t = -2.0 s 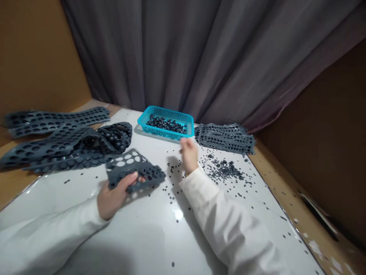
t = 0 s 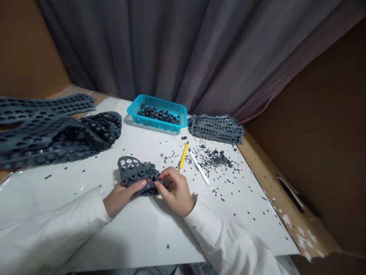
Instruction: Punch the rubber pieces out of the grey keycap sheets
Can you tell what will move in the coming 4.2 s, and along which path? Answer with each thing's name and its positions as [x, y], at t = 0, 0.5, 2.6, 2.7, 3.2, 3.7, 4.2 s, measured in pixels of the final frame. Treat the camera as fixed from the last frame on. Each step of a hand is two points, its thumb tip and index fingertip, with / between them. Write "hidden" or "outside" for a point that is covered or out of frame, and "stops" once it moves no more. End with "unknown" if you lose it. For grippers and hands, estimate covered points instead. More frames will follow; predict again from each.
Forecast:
grey perforated rubber keycap sheet: [139, 175] [139, 178] [134, 182] [133, 181] [131, 175] [132, 170] [134, 166]
left hand: [145, 179]/[147, 179] [149, 184]/[150, 189] [151, 190]/[152, 187] [152, 187]/[150, 192] [148, 179]/[142, 201] unknown
right hand: [157, 181]/[159, 180] [156, 189]/[159, 187] [152, 186]/[157, 191] [150, 187]/[154, 192] [159, 180]/[159, 190] [180, 157]/[178, 164] [173, 160]/[169, 167]

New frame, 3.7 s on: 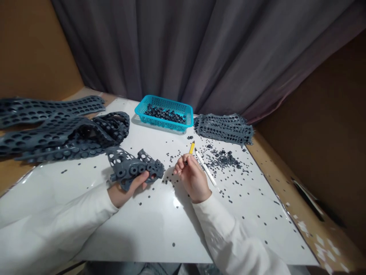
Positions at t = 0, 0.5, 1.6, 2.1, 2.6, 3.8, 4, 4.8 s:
grey perforated rubber keycap sheet: [140, 167] [141, 164] [145, 169] [139, 172] [129, 167] [141, 153] [142, 154] [151, 152]
right hand: [186, 156]/[184, 163] [180, 159]/[175, 165] [157, 182]/[161, 190] [168, 174]/[169, 186] [201, 158]/[197, 170] [161, 159]/[168, 160] [160, 161]/[166, 165] [170, 147]/[173, 159]

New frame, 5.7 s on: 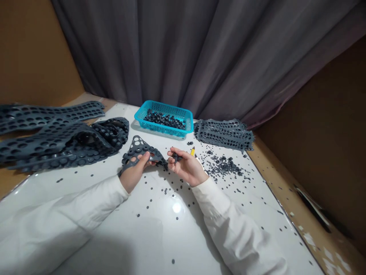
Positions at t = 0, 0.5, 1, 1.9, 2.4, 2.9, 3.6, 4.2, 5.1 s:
grey perforated rubber keycap sheet: [147, 160] [146, 160] [146, 163] [151, 154] [145, 157] [147, 158] [153, 155] [144, 155] [149, 160]
right hand: [176, 152]/[173, 150] [160, 166]/[166, 169] [160, 165]/[165, 172] [180, 148]/[180, 156] [168, 158]/[167, 163] [159, 167]/[165, 171] [183, 146]/[184, 158] [165, 159]/[166, 163] [162, 164]/[165, 173]

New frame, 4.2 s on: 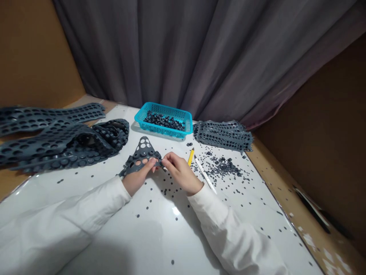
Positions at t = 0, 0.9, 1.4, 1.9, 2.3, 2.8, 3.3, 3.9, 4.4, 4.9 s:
grey perforated rubber keycap sheet: [143, 156] [148, 161] [146, 152] [142, 154] [138, 154] [142, 161] [141, 164] [145, 165] [153, 158] [148, 155]
left hand: [154, 160]/[153, 167] [159, 158]/[151, 174] [151, 150]/[149, 157] [149, 149]/[145, 160] [150, 150]/[148, 162] [155, 164]/[157, 166] [160, 162]/[154, 180] [158, 159]/[148, 178] [155, 154]/[142, 174] [155, 150]/[143, 168]
right hand: [164, 159]/[165, 164] [161, 164]/[164, 174] [176, 151]/[174, 156] unknown

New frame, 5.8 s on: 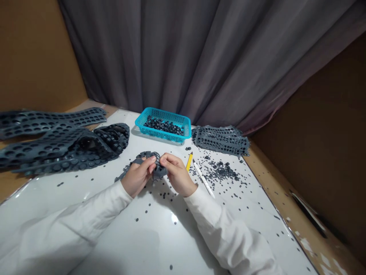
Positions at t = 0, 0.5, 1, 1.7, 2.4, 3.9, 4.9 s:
grey perforated rubber keycap sheet: [150, 163] [151, 160] [140, 153] [143, 157] [147, 161] [150, 161] [147, 159]
left hand: [158, 157]/[148, 172] [155, 155]/[152, 163] [148, 149]/[149, 156] [154, 154]/[154, 161] [158, 155]/[154, 167] [161, 159]/[153, 172] [160, 160]/[160, 169]
right hand: [161, 159]/[161, 167] [178, 145]/[175, 148] [183, 141]/[174, 145] [176, 144]/[170, 150] [160, 162]/[160, 173] [163, 163]/[165, 176] [156, 170]/[169, 175]

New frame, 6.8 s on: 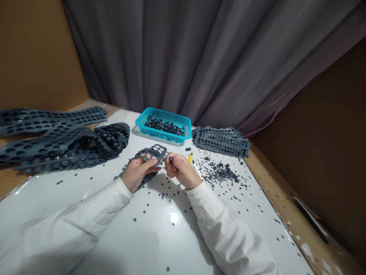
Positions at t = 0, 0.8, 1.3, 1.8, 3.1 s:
grey perforated rubber keycap sheet: [151, 157] [162, 155] [149, 158] [150, 161] [151, 169]
handful of small dark rubber pieces: [172, 160] [199, 157] hidden hidden hidden
left hand: [159, 159]/[151, 161] [166, 170]/[162, 163] [155, 171]/[156, 178] [155, 174]/[146, 189] unknown
right hand: [175, 155]/[171, 167] [192, 154]/[190, 154] [154, 177]/[165, 180] [153, 178]/[164, 185] [153, 184]/[167, 182]

